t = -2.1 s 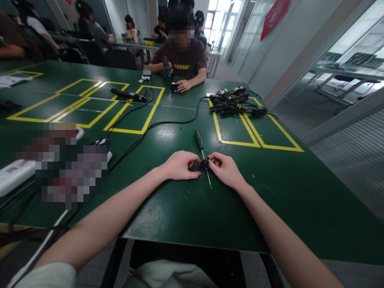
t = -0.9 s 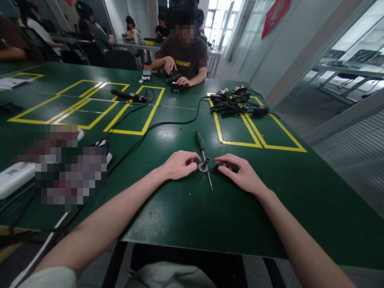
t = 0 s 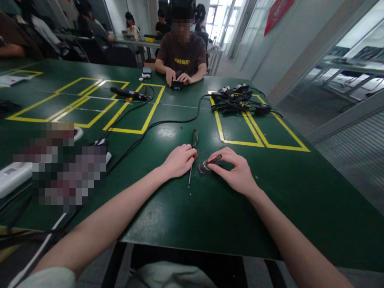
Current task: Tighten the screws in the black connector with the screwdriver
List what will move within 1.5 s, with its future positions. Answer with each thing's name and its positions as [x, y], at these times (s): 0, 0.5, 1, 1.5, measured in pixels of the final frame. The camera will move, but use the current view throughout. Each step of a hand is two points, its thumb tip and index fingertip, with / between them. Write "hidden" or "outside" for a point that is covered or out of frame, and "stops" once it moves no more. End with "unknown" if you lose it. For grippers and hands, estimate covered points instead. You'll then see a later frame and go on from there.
silver ring part with stem: [204, 166] [206, 166] [206, 166] [217, 164]
right hand: [207, 163]/[207, 167] [230, 157]/[218, 152] [209, 179]/[209, 158] [208, 169]/[209, 165]

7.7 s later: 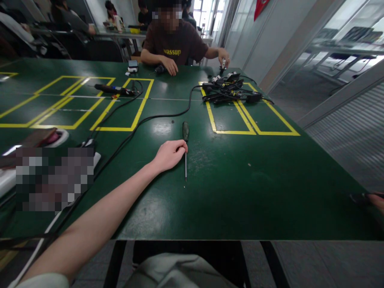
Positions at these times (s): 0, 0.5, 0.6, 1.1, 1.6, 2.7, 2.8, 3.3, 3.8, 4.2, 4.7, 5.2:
green-handled screwdriver: [186, 147] [186, 147] [186, 147] [186, 147] [182, 144] [140, 95] [139, 98] [147, 103] [148, 104] [154, 104] [169, 104] [171, 103]
black connector: hidden hidden hidden [290, 166] [193, 159] [176, 159] [177, 159] [179, 157] [179, 157] [178, 157] [179, 155] [178, 154]
left hand: [182, 149]/[186, 154] [182, 149]/[186, 155] [182, 149]/[186, 154] [182, 149]/[186, 155] [182, 152]/[177, 157] [159, 124]/[159, 134] [160, 128]/[161, 137] [163, 134]/[165, 143] [164, 135]/[165, 142] [171, 137]/[164, 146] [180, 140]/[169, 146] [183, 143]/[170, 145]

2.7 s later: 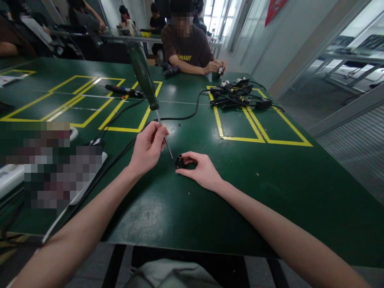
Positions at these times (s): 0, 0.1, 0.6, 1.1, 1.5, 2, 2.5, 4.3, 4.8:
green-handled screwdriver: [151, 98] [150, 100] [157, 106] [158, 107] [164, 107] [179, 108] [181, 107] [189, 108] [189, 108]
left hand: [168, 127]/[167, 138] [168, 131]/[169, 140] [171, 137]/[172, 146] [172, 138]/[172, 146] [178, 141]/[171, 149] [188, 145]/[176, 150] [190, 148]/[177, 149] unknown
right hand: [175, 172]/[176, 161] [175, 171]/[178, 161] [174, 170]/[184, 162] [174, 170]/[183, 162] [173, 170]/[183, 162] [175, 164]/[175, 160] [173, 163]/[174, 158] [174, 161]/[175, 164] [173, 162]/[175, 165]

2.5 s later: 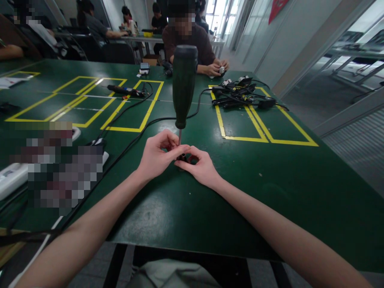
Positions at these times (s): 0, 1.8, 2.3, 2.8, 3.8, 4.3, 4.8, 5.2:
green-handled screwdriver: [182, 106] [191, 108] [190, 107] [190, 108] [190, 107] [190, 107] [189, 106] [193, 105]

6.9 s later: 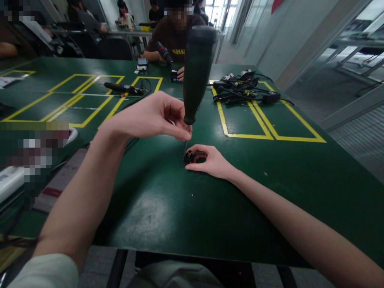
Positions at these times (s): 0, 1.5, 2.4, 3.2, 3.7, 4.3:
green-handled screwdriver: [194, 96] [197, 101] [210, 99] [211, 103] [211, 101] [201, 97]
black connector: [192, 158] [194, 158] [201, 160] stops
left hand: [191, 143]/[188, 134] [199, 142]/[190, 133] [209, 142]/[207, 136] [209, 145]/[205, 138] [211, 145]/[204, 137] [214, 131]/[214, 120]
right hand: [184, 168]/[184, 158] [189, 166]/[186, 157] [195, 169]/[193, 160] stops

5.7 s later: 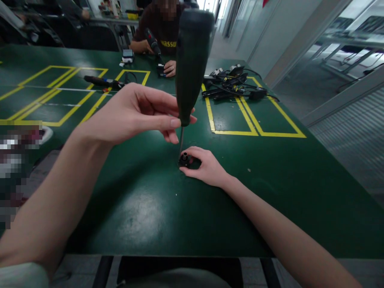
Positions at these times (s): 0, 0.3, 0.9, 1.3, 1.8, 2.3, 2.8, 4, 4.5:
green-handled screwdriver: [188, 92] [192, 94] [187, 104] [180, 109] [186, 106] [188, 103] [183, 100] [189, 100] [192, 98]
left hand: [191, 129]/[194, 119] [193, 127]/[195, 112] [192, 135]/[200, 118] [189, 140]/[193, 120] [196, 133]/[195, 121] [196, 133]/[199, 119] [201, 134]/[193, 119] [177, 57]/[195, 112] [180, 55]/[197, 108]

